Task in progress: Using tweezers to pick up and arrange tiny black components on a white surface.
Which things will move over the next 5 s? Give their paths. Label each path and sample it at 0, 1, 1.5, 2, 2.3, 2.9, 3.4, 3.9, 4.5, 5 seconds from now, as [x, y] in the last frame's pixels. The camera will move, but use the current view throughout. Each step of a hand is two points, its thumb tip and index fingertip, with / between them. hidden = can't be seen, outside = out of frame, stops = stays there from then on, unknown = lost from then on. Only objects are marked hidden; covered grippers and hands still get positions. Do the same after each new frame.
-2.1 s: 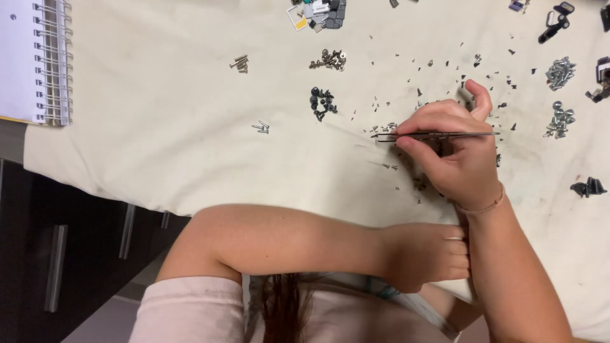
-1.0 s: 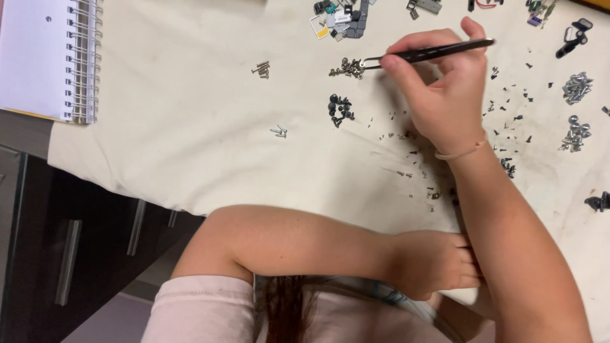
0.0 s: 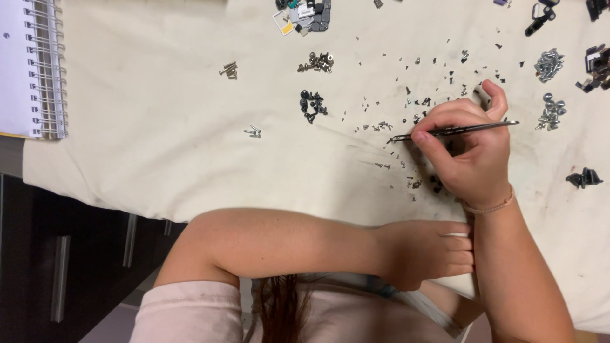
black curved-tip tweezers: [455, 131] [455, 128] [462, 109] [377, 56] [504, 91] outside [570, 187] [537, 191] [477, 147] [447, 139]
left hand: [428, 276]/[474, 266] [425, 279]/[475, 265] [426, 281]/[475, 266] [428, 280]/[459, 272] [422, 281]/[473, 267] [419, 286]/[485, 264] [416, 287]/[485, 262] [419, 288]/[485, 263] [425, 277]/[476, 265] [425, 276]/[468, 267]
right hand: [414, 130]/[423, 140] [415, 134]/[422, 140] [421, 110]/[429, 123] [336, 60]/[341, 62] [454, 78]/[472, 73] outside [524, 157]/[543, 162] [494, 163]/[508, 167] [426, 127]/[437, 131] [398, 123]/[417, 111]

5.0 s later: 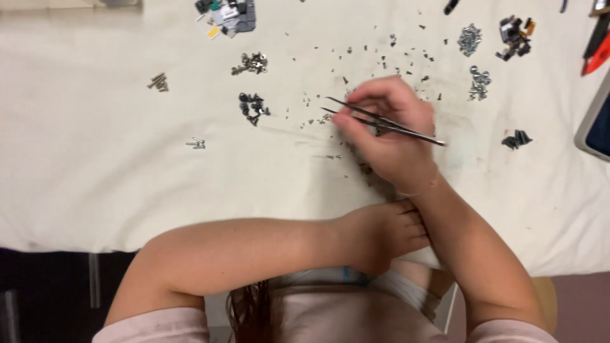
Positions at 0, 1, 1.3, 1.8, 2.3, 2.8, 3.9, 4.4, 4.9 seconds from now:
black curved-tip tweezers: [385, 123] [490, 149] [496, 146] [523, 78] [499, 141] [491, 151] [448, 108] [496, 132] [492, 121]
left hand: [395, 257]/[433, 240] [392, 270]/[451, 236] [392, 267]/[451, 236] [390, 269]/[451, 236] [388, 267]/[445, 233] [387, 266]/[443, 231] [393, 252]/[432, 237] [391, 260]/[445, 231] [395, 259]/[445, 232]
right hand: [338, 114]/[353, 101] [450, 141]/[458, 141] [458, 139]/[463, 139] [498, 53]/[501, 54] [462, 124]/[467, 123] [453, 137]/[458, 139] [406, 83]/[412, 90] [474, 105]/[486, 110] [470, 93]/[483, 100]

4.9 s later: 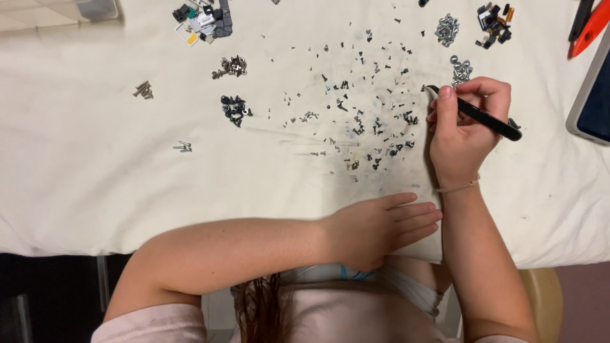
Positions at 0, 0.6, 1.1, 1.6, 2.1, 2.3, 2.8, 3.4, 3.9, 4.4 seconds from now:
black curved-tip tweezers: [474, 112] [439, 85] [278, 70] [473, 139] [467, 143] [473, 144] [293, 99] [392, 85] [404, 117] [410, 111]
left hand: [388, 257]/[436, 227] [389, 255]/[434, 229] [390, 255]/[405, 246] [392, 251]/[435, 227] [380, 254]/[434, 226] [380, 254]/[433, 226] [382, 252]/[399, 246] [389, 252]/[409, 239] [392, 251]/[421, 232] [389, 251]/[423, 231]
right hand: [450, 86]/[463, 92] [402, 61]/[417, 65] [235, 64]/[250, 58] [449, 114]/[462, 118] [442, 116]/[455, 117] [449, 117]/[464, 117] [256, 91]/[265, 88] [354, 67]/[369, 65] [367, 106]/[373, 109] [378, 99]/[380, 108]

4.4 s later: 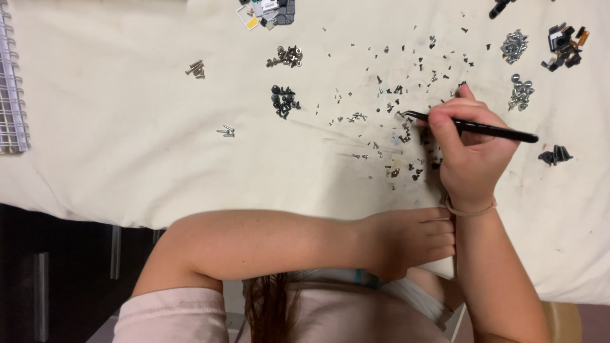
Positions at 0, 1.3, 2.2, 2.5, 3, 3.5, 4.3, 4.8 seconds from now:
black curved-tip tweezers: [471, 127] [469, 143] [439, 137] [340, 55] [425, 159] [409, 168] [334, 56] [425, 169]
left hand: [414, 263]/[452, 249] [413, 262]/[452, 249] [414, 268]/[452, 252] [411, 275]/[441, 261] [409, 260]/[440, 255] [411, 262]/[437, 252] [410, 266]/[432, 261] [411, 257]/[429, 257]
right hand: [437, 109]/[438, 118] [430, 128]/[434, 130] [398, 123]/[401, 134] [294, 47]/[302, 56] [385, 148]/[389, 149] [374, 156]/[377, 165] [291, 55]/[296, 57] [387, 160]/[389, 163]

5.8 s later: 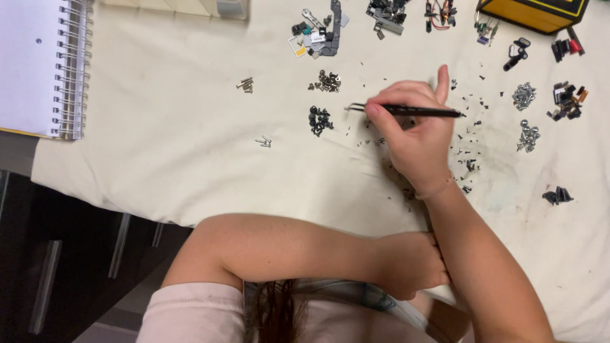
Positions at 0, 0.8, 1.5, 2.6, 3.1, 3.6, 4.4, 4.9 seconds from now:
black curved-tip tweezers: [406, 111] [439, 144] [452, 121] [482, 141] [509, 129] [460, 127] [375, 91] [593, 146]
left hand: [413, 289]/[446, 281] [420, 285]/[448, 278] [418, 285]/[452, 277] [419, 288]/[446, 276] [422, 295]/[456, 279] [417, 293]/[458, 275] [419, 284]/[447, 279] [413, 291]/[477, 274]
right hand: [368, 104]/[374, 108] [401, 145]/[408, 145] [411, 116]/[420, 123] [450, 123]/[454, 128] [487, 108]/[486, 104] [433, 112]/[435, 118] [342, 84]/[351, 88] [582, 121]/[575, 127]

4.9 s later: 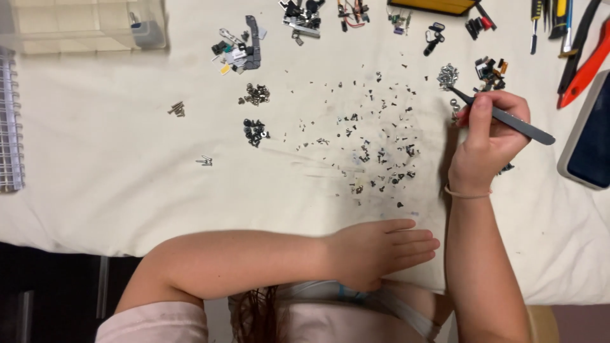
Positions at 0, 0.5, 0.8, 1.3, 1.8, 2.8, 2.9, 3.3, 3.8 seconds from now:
black curved-tip tweezers: [502, 116] [471, 104] [443, 88] [459, 83] [452, 80] [445, 103] [440, 106] [447, 120] [315, 87]
tiny bronze screw: hidden hidden [402, 67] [402, 67] [402, 67] [402, 108] [399, 117] [380, 138] [265, 104]
left hand: [380, 282]/[433, 255] [378, 286]/[432, 255] [379, 284]/[431, 253] [379, 286]/[432, 253] [379, 283]/[433, 254] [378, 290]/[432, 255] [379, 288]/[430, 255] [380, 289]/[427, 257] [384, 274]/[418, 265]
right hand: [487, 95]/[485, 100] [452, 89]/[463, 86] [426, 77]/[436, 79] [442, 67]/[446, 73] [432, 69]/[433, 68] [433, 97]/[444, 98] [427, 99]/[441, 104] [428, 111]/[446, 113] [291, 80]/[307, 81]

